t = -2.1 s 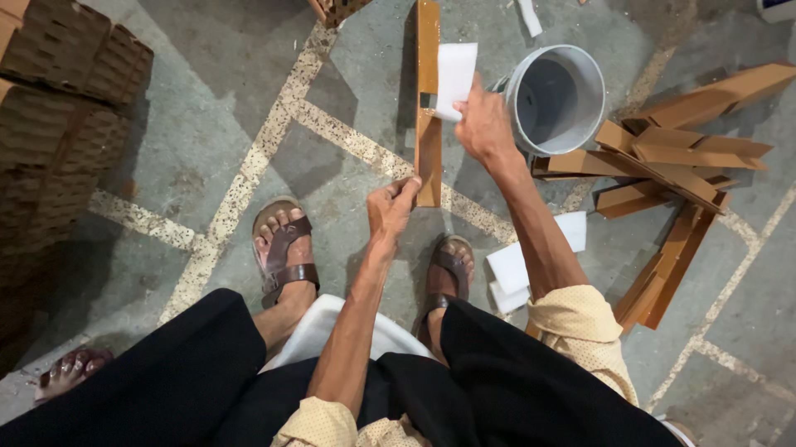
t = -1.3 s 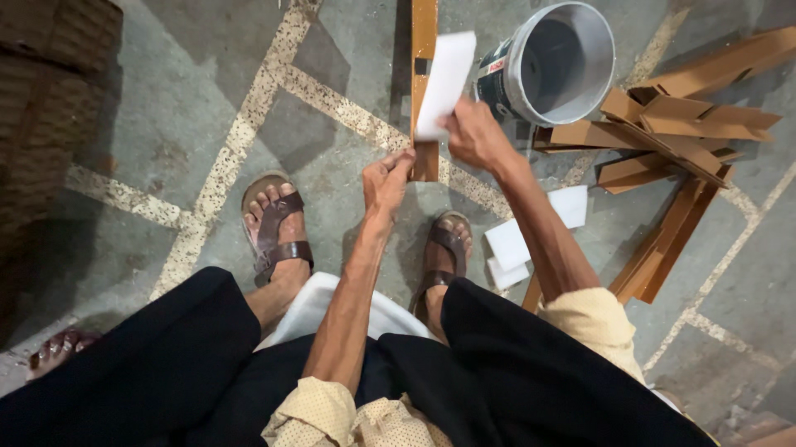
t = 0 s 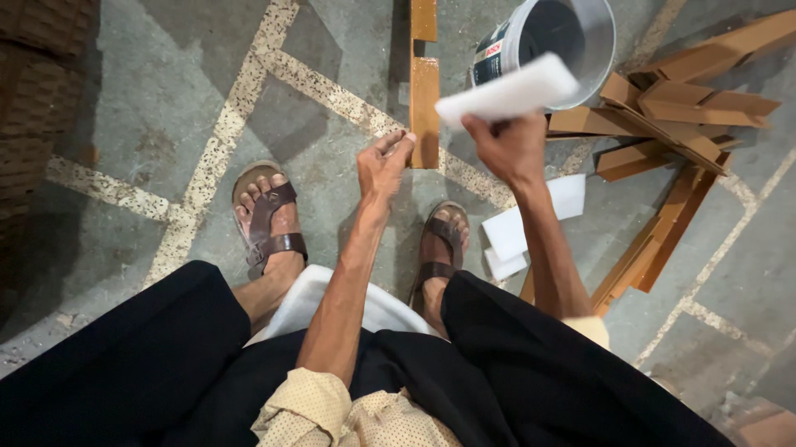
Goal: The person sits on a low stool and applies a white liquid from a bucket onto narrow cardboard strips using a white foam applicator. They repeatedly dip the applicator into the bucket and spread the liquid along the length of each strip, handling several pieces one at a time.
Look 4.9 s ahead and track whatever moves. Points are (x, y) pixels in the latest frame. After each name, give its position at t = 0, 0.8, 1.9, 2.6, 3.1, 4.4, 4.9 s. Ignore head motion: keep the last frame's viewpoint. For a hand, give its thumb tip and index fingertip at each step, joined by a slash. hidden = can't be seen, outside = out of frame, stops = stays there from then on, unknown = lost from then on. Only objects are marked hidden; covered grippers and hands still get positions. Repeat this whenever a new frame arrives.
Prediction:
white foam applicator: (507, 94) (485, 139) (484, 98) (509, 132) (534, 147) (569, 76) (458, 78)
notched brown cardboard strip: (424, 55) (429, 51) (432, 53) (433, 56) (441, 48) (439, 50) (430, 52)
left hand: (410, 137)/(405, 132) (411, 134)/(400, 125) (422, 138)/(405, 128) (419, 139)/(405, 130) (416, 138)/(410, 131) (415, 139)/(423, 145) (413, 141)/(418, 146)
right hand: (467, 118)/(472, 106) (459, 169)/(459, 157) (455, 115)/(466, 100) (469, 143)/(473, 137) (490, 161)/(496, 155) (544, 108)/(545, 99) (462, 74)/(464, 68)

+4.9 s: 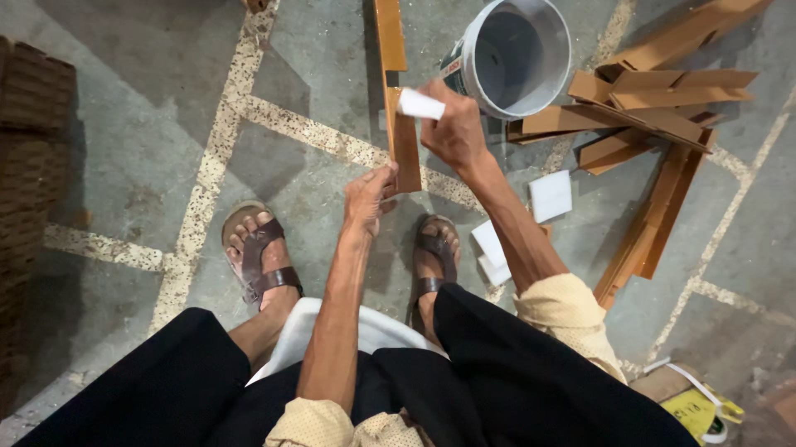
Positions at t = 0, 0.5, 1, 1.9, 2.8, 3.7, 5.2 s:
white foam applicator: (420, 106) (444, 70) (432, 72) (437, 172) (506, 217) outside outside
notched brown cardboard strip: (394, 81) (392, 78) (393, 78) (397, 77) (423, 96) (374, 97) (389, 84)
left hand: (390, 167)/(397, 170) (391, 170)/(393, 166) (393, 168)/(388, 156) (393, 163)/(393, 157) (369, 166)/(371, 132) (338, 178)/(346, 158) (341, 172)/(354, 157)
right hand: (424, 101)/(424, 95) (422, 88)/(433, 81) (413, 103)/(412, 95) (433, 172)/(424, 163) (474, 216)/(479, 215) (419, 39)/(432, 20) (448, 4)/outside

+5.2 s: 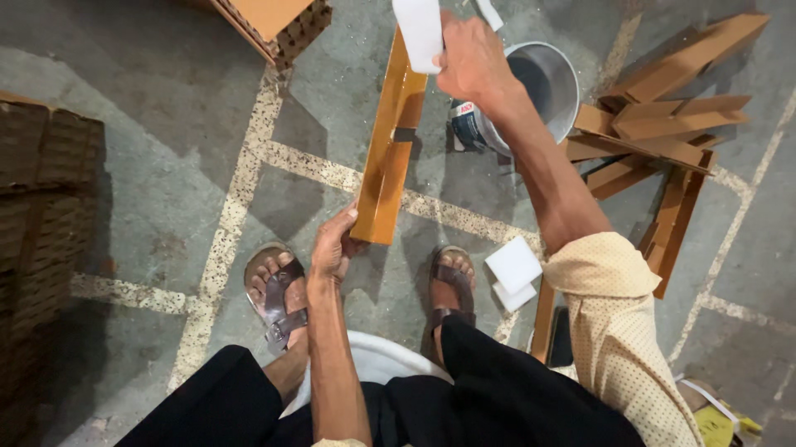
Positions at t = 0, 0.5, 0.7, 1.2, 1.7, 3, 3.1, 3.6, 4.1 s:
white foam applicator: (419, 30) (416, 75) (498, 39) outside outside (703, 248) (715, 263) outside (712, 167)
notched brown cardboard strip: (394, 134) (391, 134) (393, 131) (434, 75) outside stops
notched brown cardboard strip: (624, 173) (624, 173) (624, 173) (624, 173) (624, 173) (684, 220) (670, 254) (694, 298) (571, 207)
left hand: (351, 214)/(363, 199) (358, 210)/(366, 195) (357, 206)/(366, 189) (382, 143)/(382, 117) (347, 126)/(353, 134) (644, 227)/(625, 177) (709, 294)/(725, 195) (631, 283)/(640, 240) (587, 198)/(574, 182)
right hand: (443, 61)/(441, 38) (422, 107)/(424, 99) (476, 94)/(478, 81) (789, 310)/(788, 277) (777, 262)/(790, 259) (696, 235)/(784, 232) (726, 246)/outside (741, 297)/outside (775, 208)/(730, 130)

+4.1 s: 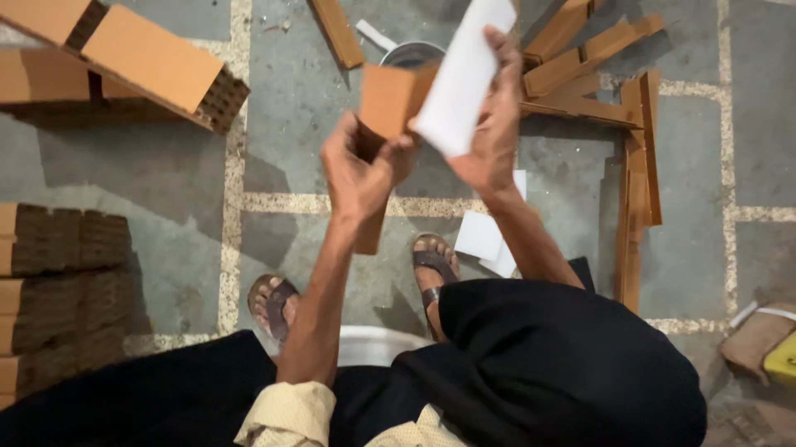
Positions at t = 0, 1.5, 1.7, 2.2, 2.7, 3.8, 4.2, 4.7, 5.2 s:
white foam applicator: (464, 75) (486, 49) (447, 70) (421, 108) (452, 71) (478, 27) (457, 47) outside outside
notched brown cardboard strip: (383, 143) (342, 193) (349, 202) (343, 187) (340, 188) (406, 142) (412, 141) (411, 141) (401, 140)
left hand: (401, 134)/(382, 126) (310, 224)/(359, 199) (358, 233)/(374, 225) (364, 233)/(372, 225) (356, 232)/(362, 229) (381, 199)/(400, 179) (392, 204)/(403, 183) (386, 208)/(404, 183) (375, 210)/(399, 184)
right hand: (492, 80)/(483, 47) (460, 74)/(466, 75) (435, 94)/(436, 81) (432, 124)/(438, 111) (445, 96)/(450, 95) (446, 58)/(449, 51) (447, 40)/(445, 27) (478, 31)/(489, 9) (439, 24)/(440, 27)

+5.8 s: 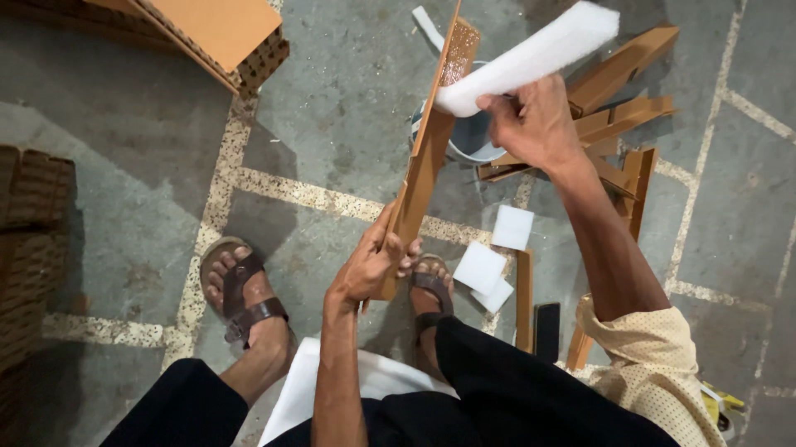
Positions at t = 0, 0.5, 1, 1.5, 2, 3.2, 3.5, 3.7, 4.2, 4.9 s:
white foam applicator: (529, 60) (471, 114) (432, 153) (406, 200) (405, 234) (337, 51) (334, 55) (332, 57) (360, 40) (329, 69)
notched brown cardboard strip: (425, 155) (407, 155) (386, 157) (360, 160) (346, 160) (331, 150) (326, 151) (327, 148) stops
left hand: (393, 239)/(412, 195) (391, 224)/(401, 193) (372, 210)/(386, 186) (350, 194)/(385, 182) (339, 190)/(375, 184) (321, 185)/(351, 193) (316, 186)/(352, 193) (315, 188)/(352, 193) (326, 192)/(347, 212) (328, 187)/(346, 193)
right hand: (482, 97)/(476, 104) (446, 148)/(436, 138) (431, 186)/(409, 179) (409, 234)/(387, 221) (408, 265)/(387, 253) (354, 40)/(356, 40) (350, 50)/(354, 52) (358, 61)/(355, 54) (361, 47)/(358, 48) (353, 67)/(339, 58)

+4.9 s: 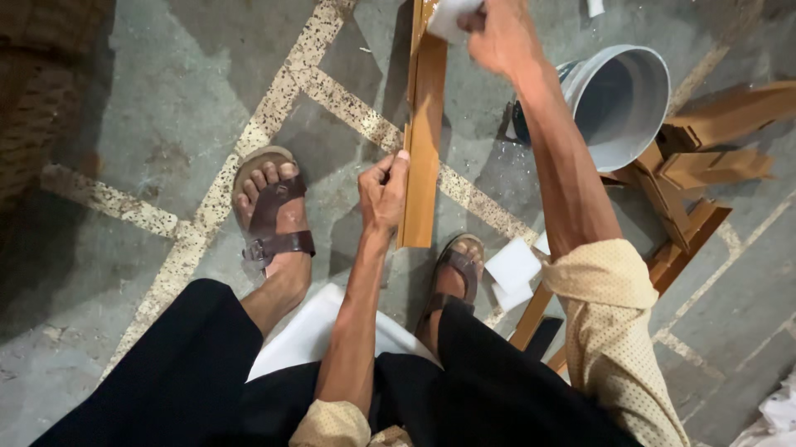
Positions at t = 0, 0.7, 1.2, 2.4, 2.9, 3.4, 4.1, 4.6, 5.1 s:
white foam applicator: (453, 16) (505, 180) (492, 157) (686, 121) (553, 189) (531, 215) (514, 245) (481, 245) (672, 112)
notched brown cardboard strip: (424, 114) (424, 117) (425, 114) (429, 112) (441, 110) (440, 109) (444, 107) (434, 109) (417, 170)
left hand: (402, 155)/(415, 167) (404, 161)/(413, 163) (410, 158)/(408, 183) (403, 168)/(424, 180) (420, 170)/(438, 182) (425, 171)/(441, 178) (420, 164)/(432, 172) (411, 152)/(409, 126) (372, 144)/(396, 138)
right hand: (481, 28)/(470, 9) (479, 218)/(471, 203) (454, 190)/(462, 170) (652, 136)/(647, 137) (511, 211)/(516, 192) (512, 214)/(501, 197) (497, 257)/(480, 242) (471, 267)/(464, 249) (636, 126)/(654, 109)

